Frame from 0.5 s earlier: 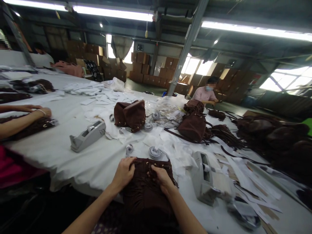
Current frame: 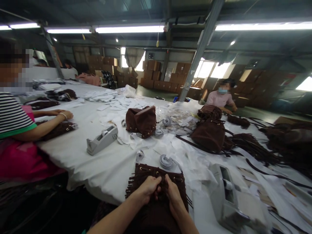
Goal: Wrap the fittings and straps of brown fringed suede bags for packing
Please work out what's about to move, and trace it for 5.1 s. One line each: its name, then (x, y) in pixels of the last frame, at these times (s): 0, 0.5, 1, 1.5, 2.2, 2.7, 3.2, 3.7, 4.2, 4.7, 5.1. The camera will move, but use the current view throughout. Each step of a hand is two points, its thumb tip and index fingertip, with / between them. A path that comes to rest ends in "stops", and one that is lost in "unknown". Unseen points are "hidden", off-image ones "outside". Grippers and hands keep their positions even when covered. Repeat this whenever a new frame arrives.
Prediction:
brown fringed suede bag: (157, 195) (157, 195) (158, 197) (158, 196) (158, 199) (158, 208) (160, 205) (156, 206) (155, 204) stops
white wrapping paper sheet: hidden hidden hidden hidden (148, 150) (151, 182) (160, 186) (162, 191) (161, 191) (162, 192) (161, 185)
left hand: (164, 173)/(162, 185) (166, 178)/(166, 187) (167, 187)/(167, 197) (159, 150)/(158, 150) (154, 147)/(151, 145) (146, 185)/(150, 176) (155, 190)/(159, 180) (164, 180)/(165, 180) (165, 180)/(165, 181) (162, 183)/(162, 182) (164, 186)/(163, 185)
right hand: (164, 173)/(160, 183) (162, 173)/(161, 184) (163, 175)/(161, 181) (162, 176)/(159, 181) (162, 177)/(160, 178) (163, 179)/(160, 181) (166, 171)/(166, 177) (172, 182)/(170, 181) (167, 186)/(165, 186) (168, 186)/(165, 190) (161, 186)/(158, 189)

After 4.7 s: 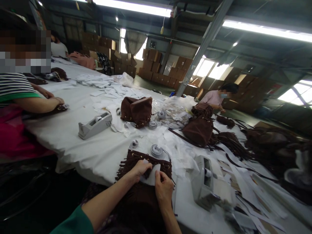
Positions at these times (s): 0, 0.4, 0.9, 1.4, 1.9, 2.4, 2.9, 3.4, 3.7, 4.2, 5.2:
white wrapping paper sheet: (152, 175) (151, 169) (148, 171) (149, 173) (148, 175) (147, 172) (147, 172) (144, 173) (145, 171) (148, 161) (147, 167)
right hand: (157, 170)/(154, 173) (151, 170)/(148, 172) (151, 170)/(148, 170) (168, 167)/(165, 169) (150, 166)/(151, 178) (156, 163)/(158, 166) (179, 170)/(179, 167) (148, 164)/(149, 171) (149, 164)/(151, 170) (152, 161)/(152, 167) (149, 162)/(150, 166)

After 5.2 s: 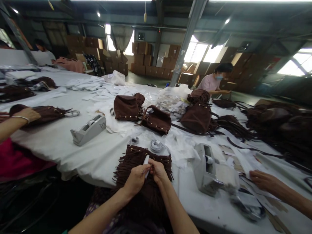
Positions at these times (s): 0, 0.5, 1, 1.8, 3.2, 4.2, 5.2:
piece of clear tape: hidden hidden hidden hidden (217, 176) (219, 193) (148, 165)
left hand: (149, 169)/(153, 167) (147, 159)/(144, 156) (146, 164)/(147, 159) (154, 162)/(153, 172) (150, 170)/(147, 173) (150, 170)/(147, 172) (148, 168)/(147, 171)
right hand: (148, 159)/(149, 162) (148, 157)/(148, 162) (147, 158)/(149, 164) (152, 159)/(151, 165) (216, 174)/(217, 179) (219, 193)/(216, 199) (148, 163)/(153, 172)

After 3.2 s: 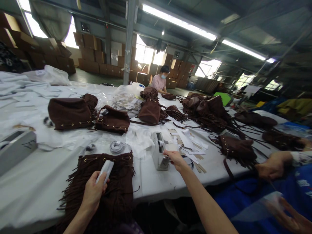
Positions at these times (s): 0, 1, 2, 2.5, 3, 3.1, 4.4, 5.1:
brown fringed suede bag: (103, 183) (102, 186) (97, 184) (97, 183) (97, 182) (97, 181) (105, 178) (104, 183)
white wrapping paper sheet: (105, 172) (105, 172) (104, 169) (103, 169) (101, 167) (102, 164) (102, 175) (106, 168)
piece of clear tape: (164, 151) (167, 163) (105, 168) (104, 167) hidden hidden hidden hidden
left hand: (108, 171)/(107, 175) (107, 171)/(106, 175) (104, 171)/(104, 174) (104, 170)/(103, 173) (100, 165)/(101, 169) (99, 164)/(100, 169) (106, 166)/(104, 171) (93, 162)/(108, 169)
right hand: (164, 150)/(165, 154) (166, 163)/(166, 168) (104, 166)/(113, 172) (103, 165)/(113, 171) (103, 164)/(112, 163) (104, 161)/(112, 160) (104, 163)/(105, 167) (125, 169)/(117, 162)

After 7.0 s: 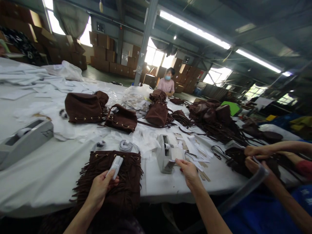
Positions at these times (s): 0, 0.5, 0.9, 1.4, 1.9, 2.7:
piece of clear tape: (172, 161) (173, 173) (116, 168) (115, 169) hidden hidden
right hand: (174, 159)/(174, 162) (171, 174)/(171, 179) (118, 168)/(118, 173) (115, 166)/(120, 173) (115, 166)/(121, 174) (118, 172)/(117, 164)

